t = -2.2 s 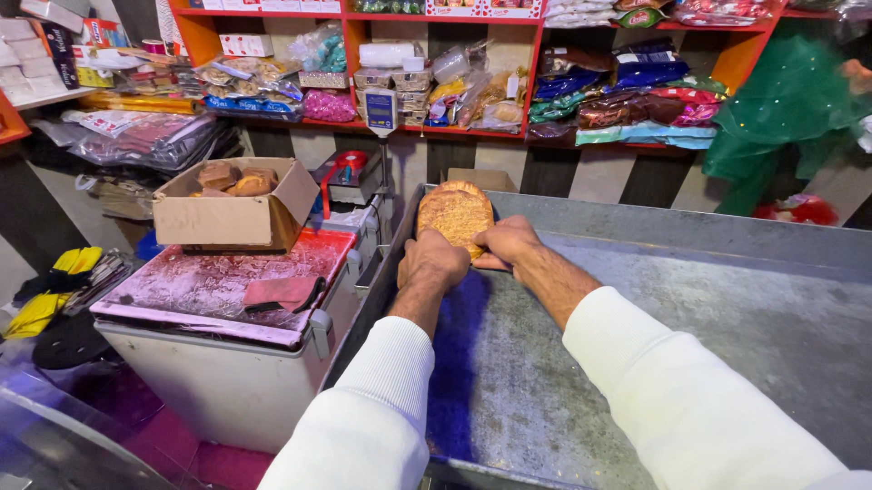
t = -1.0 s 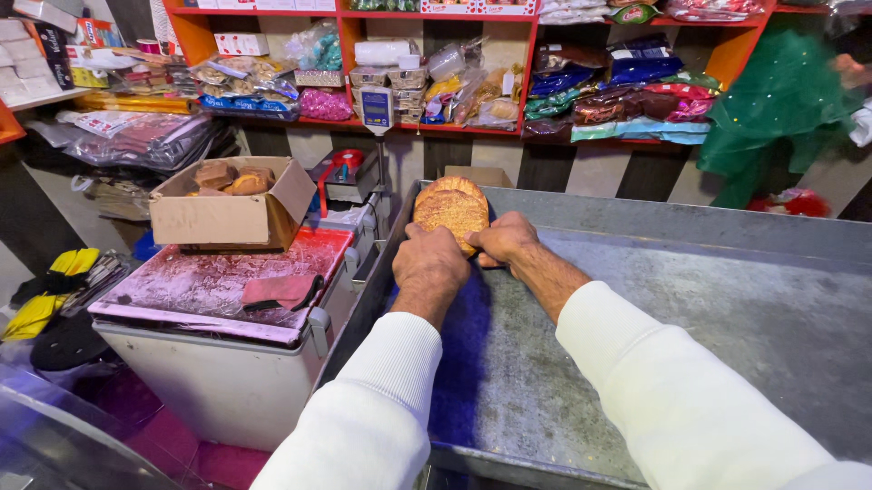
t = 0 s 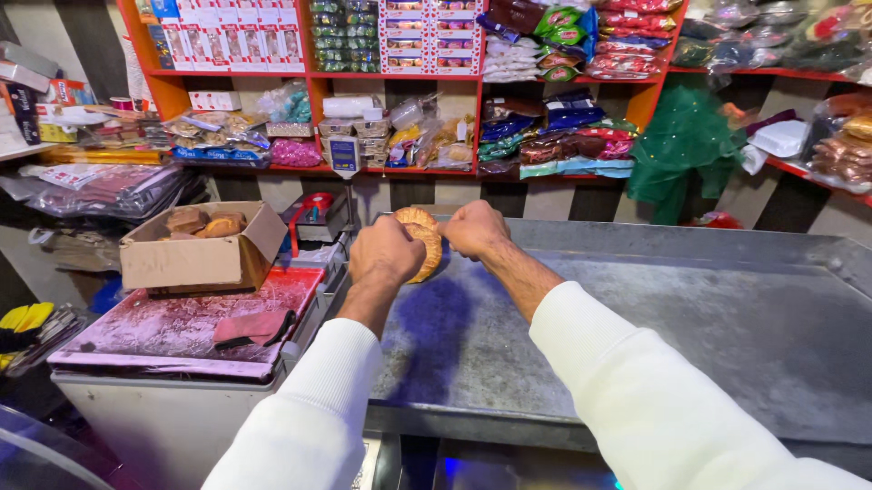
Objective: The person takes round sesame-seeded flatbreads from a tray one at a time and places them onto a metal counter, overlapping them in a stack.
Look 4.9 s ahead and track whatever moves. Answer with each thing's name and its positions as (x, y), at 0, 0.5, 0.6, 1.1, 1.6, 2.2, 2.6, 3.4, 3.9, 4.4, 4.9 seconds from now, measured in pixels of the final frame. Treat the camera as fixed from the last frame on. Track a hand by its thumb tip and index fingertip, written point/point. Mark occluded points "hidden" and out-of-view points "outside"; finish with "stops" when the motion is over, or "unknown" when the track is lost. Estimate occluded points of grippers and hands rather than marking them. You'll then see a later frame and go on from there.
left hand: (412, 243)/(397, 240) (425, 244)/(426, 257) (436, 251)/(436, 266) (402, 280)/(406, 320) (337, 364)/(325, 362) outside unknown
right hand: (440, 230)/(445, 242) (446, 232)/(449, 246) (447, 242)/(451, 255) (470, 283)/(480, 324) (430, 346)/(438, 336) (28, 481)/outside outside unknown

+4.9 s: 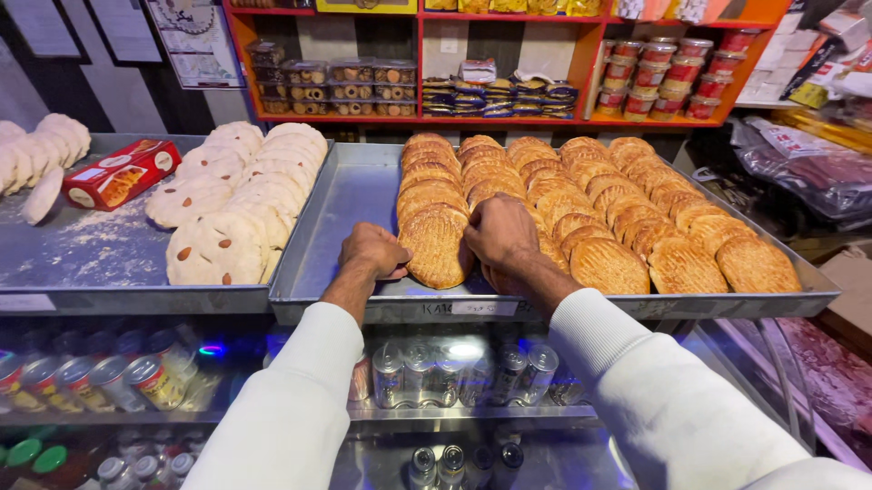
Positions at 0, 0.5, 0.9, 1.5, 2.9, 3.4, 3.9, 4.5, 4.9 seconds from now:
round sesame flatbread: (437, 248) (436, 246) (427, 218) (423, 183) (429, 199) (445, 218) (447, 279) (578, 340) outside
left hand: (408, 254)/(401, 249) (411, 252)/(400, 244) (400, 221)/(391, 214) (411, 198)/(377, 170) (403, 202)/(385, 179) (407, 224)/(390, 192) (425, 303)/(401, 231) (526, 324)/(499, 250) (735, 443)/(672, 307)
right hand: (467, 230)/(471, 230) (469, 229)/(473, 228) (460, 207)/(465, 207) (450, 197)/(462, 191) (461, 199)/(472, 171) (483, 217)/(496, 181) (497, 282)/(517, 246) (609, 327)/(633, 273) outside

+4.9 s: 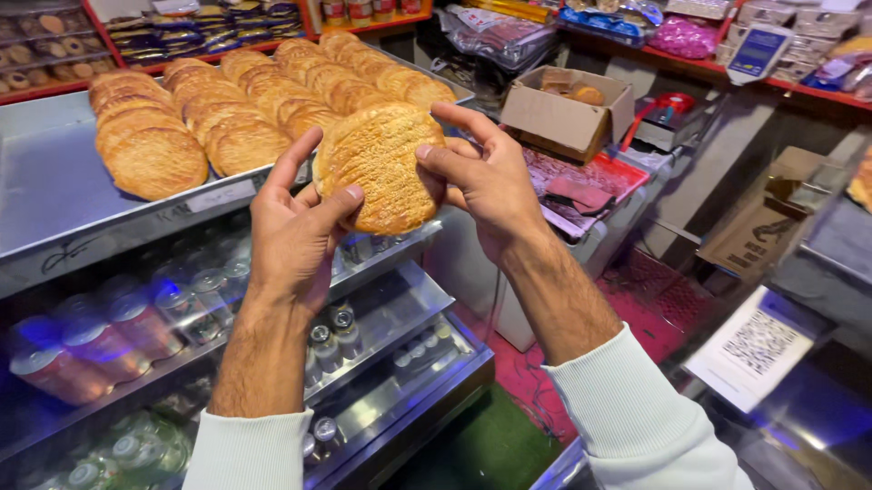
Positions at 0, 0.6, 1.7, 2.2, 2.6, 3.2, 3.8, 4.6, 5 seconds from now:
round sesame flatbread: (381, 169) (610, 169) outside outside outside outside outside outside outside
left hand: (360, 192)/(319, 134) (629, 205)/(579, 126) outside outside outside/(871, 221) outside outside outside outside
right hand: (420, 153)/(432, 113) (688, 175)/(713, 129) outside outside outside outside outside outside outside

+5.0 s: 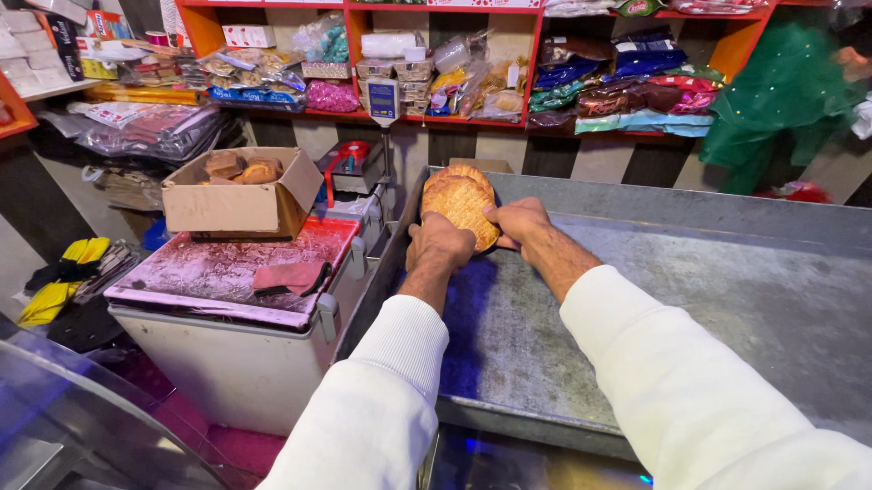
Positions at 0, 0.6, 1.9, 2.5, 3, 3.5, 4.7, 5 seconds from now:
round sesame flatbread: (459, 215) (450, 217) (452, 213) (441, 210) stops
left hand: (462, 237)/(428, 220) (472, 246)/(458, 240) (464, 252)/(456, 240) (457, 227)/(465, 230) (459, 227)/(454, 246) (419, 242)/(411, 278) (299, 386)/(304, 430) (108, 447)/outside
right hand: (482, 207)/(495, 214) (477, 211)/(489, 214) (475, 218)/(490, 228) (505, 213)/(507, 220) (505, 234)/(511, 230) (470, 234)/(469, 254) (424, 381)/(431, 433) (256, 428)/outside

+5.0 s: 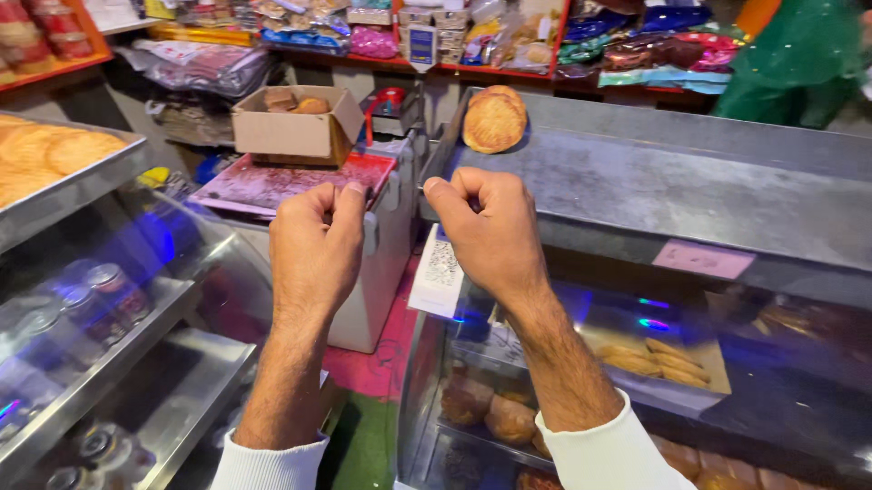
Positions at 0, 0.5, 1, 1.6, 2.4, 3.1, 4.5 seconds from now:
left hand: (356, 192)/(350, 237) (103, 294)/(84, 337) outside outside outside outside outside
right hand: (435, 184)/(455, 223) (209, 259)/(243, 269) outside outside outside outside outside

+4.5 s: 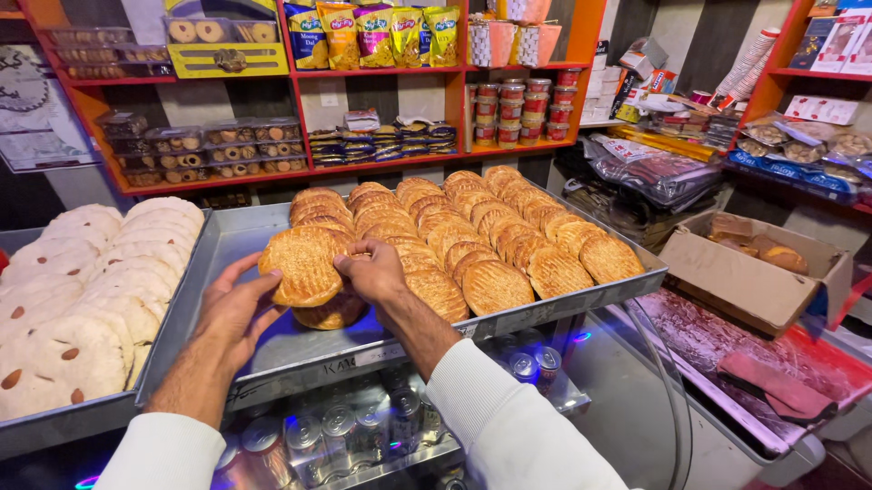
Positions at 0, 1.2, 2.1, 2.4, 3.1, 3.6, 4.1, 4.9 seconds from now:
round sesame flatbread: (302, 267) (310, 267) (317, 252) (319, 274) (336, 283) (395, 326) (626, 418) outside
left hand: (282, 271)/(262, 253) (287, 278)/(264, 262) (289, 275)/(260, 246) (283, 288)/(255, 262) (317, 294)/(287, 246) (381, 330)/(358, 275) (588, 412)/(551, 328) outside
right hand: (332, 263)/(341, 255) (334, 266)/(343, 247) (349, 259)/(366, 222) (356, 289)/(372, 248) (385, 285)/(405, 242) (440, 338)/(472, 287) (668, 437)/(716, 373) outside

